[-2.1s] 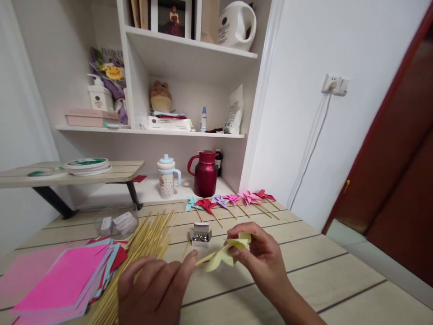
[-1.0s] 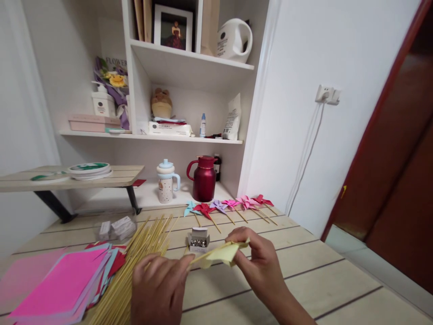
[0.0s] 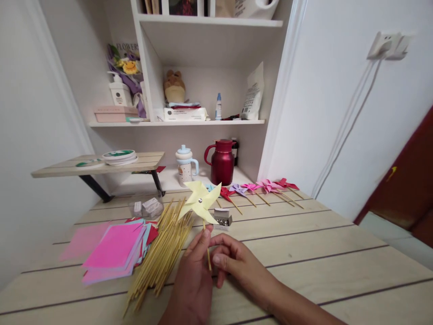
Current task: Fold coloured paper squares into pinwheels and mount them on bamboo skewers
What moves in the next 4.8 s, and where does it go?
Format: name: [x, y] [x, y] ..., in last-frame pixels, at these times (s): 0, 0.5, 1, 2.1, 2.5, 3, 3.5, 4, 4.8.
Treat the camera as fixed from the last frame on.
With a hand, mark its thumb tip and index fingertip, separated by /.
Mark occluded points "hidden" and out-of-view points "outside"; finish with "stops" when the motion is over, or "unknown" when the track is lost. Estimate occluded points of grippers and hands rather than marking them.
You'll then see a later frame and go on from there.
yellow paper pinwheel on a skewer: [201, 203] [208, 209] [208, 210] [202, 215] [202, 214] [203, 213] [207, 208] [239, 175] [295, 194]
left hand: [213, 230]/[213, 227] [225, 237]/[227, 249] [223, 233]/[225, 247] [208, 228]/[213, 239] [203, 226]/[202, 232] [204, 232]/[200, 231] [198, 226]/[181, 216] [228, 263]/[244, 257] [238, 284]/[258, 289]
right hand: [212, 259]/[209, 254] [211, 262]/[214, 267] [214, 265]/[221, 264] [211, 270]/[219, 269] [209, 269]/[218, 270] [209, 267]/[218, 268] [212, 256]/[220, 259] [244, 209]/[243, 213] [331, 219]/[333, 225]

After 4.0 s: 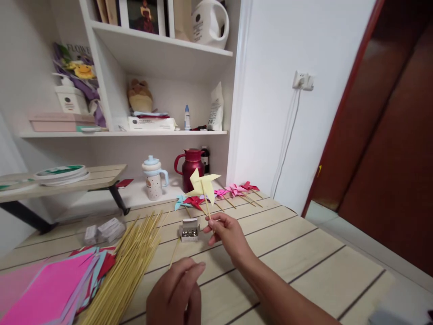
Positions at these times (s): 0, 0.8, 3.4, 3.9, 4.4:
yellow paper pinwheel on a skewer: [203, 186] [254, 197] [257, 191] stops
left hand: [187, 281]/[202, 271] [204, 300]/[223, 299] unknown
right hand: [207, 219]/[207, 223] [279, 217]/[281, 221] [276, 207]/[279, 207] [279, 204]/[282, 205] unknown

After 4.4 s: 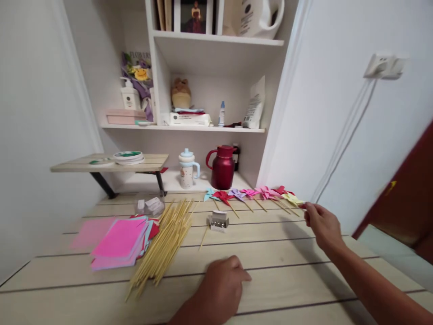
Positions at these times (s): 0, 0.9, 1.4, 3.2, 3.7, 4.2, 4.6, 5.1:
left hand: [233, 285]/[253, 285] [154, 222]/[167, 215] [125, 251]/[125, 239] [125, 255]/[125, 235] [124, 256]/[124, 237] [126, 270]/[126, 242] [124, 262]/[125, 242] [122, 257]/[125, 243]

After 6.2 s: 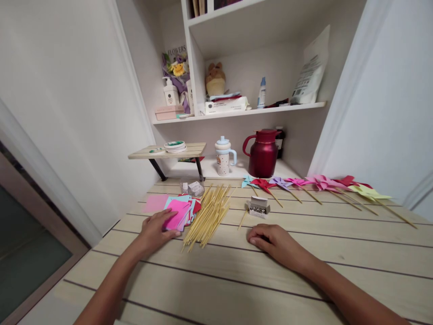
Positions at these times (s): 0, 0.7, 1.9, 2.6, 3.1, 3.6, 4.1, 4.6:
bright pink paper square: [177, 214] [176, 212] [273, 212] [273, 222] [263, 221] [262, 221] [261, 226] [256, 222]
left hand: [177, 230]/[176, 213] [174, 221]/[175, 213] [272, 238]/[283, 237] [257, 218]/[252, 215] [251, 214]/[248, 216] [249, 211]/[251, 210] [255, 218]/[258, 216] [252, 212]/[255, 211]
right hand: [253, 238]/[253, 247] [252, 238]/[253, 247] [276, 208]/[269, 204] [274, 213]/[270, 206] [273, 211]/[272, 210] [274, 210]/[275, 213] [272, 212]/[272, 211] [268, 217]/[268, 207]

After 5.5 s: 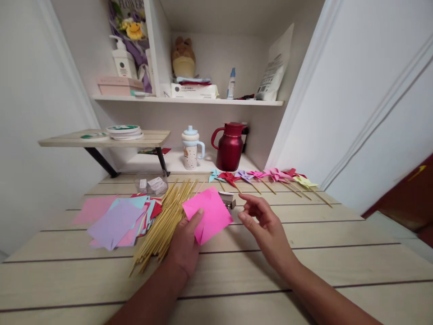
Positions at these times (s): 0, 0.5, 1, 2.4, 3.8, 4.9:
bright pink paper square: [208, 215] [210, 213] [213, 211] [219, 216] [232, 223] [227, 216]
left hand: [205, 207]/[208, 203] [203, 207]/[211, 205] [208, 209]/[214, 207] [227, 221]/[232, 217] [222, 227]/[225, 222] [229, 223]/[225, 238]
right hand: [240, 213]/[240, 197] [220, 244]/[209, 234] [227, 230]/[223, 230] [227, 223]/[229, 233] [234, 223]/[235, 225] [232, 224]/[230, 224]

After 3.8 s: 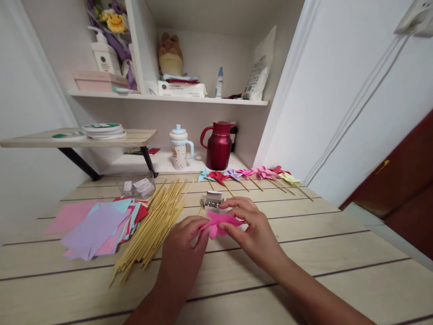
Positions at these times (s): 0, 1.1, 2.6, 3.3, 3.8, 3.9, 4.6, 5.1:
bright pink paper square: [219, 223] [214, 216] [214, 220] [197, 213] [202, 212] [203, 211] [207, 212] [207, 213]
left hand: [210, 228]/[213, 222] [216, 223]/[212, 238] [214, 223]/[216, 229] [195, 214]/[198, 221] [204, 218]/[207, 229] [206, 219]/[207, 230] [210, 221]/[209, 233] [209, 222]/[208, 234]
right hand: [221, 222]/[222, 225] [218, 223]/[217, 224] [218, 221]/[217, 225] [215, 235]/[203, 226] [217, 225]/[214, 227] [218, 225]/[214, 227] [216, 224]/[218, 231] [216, 226]/[219, 220]

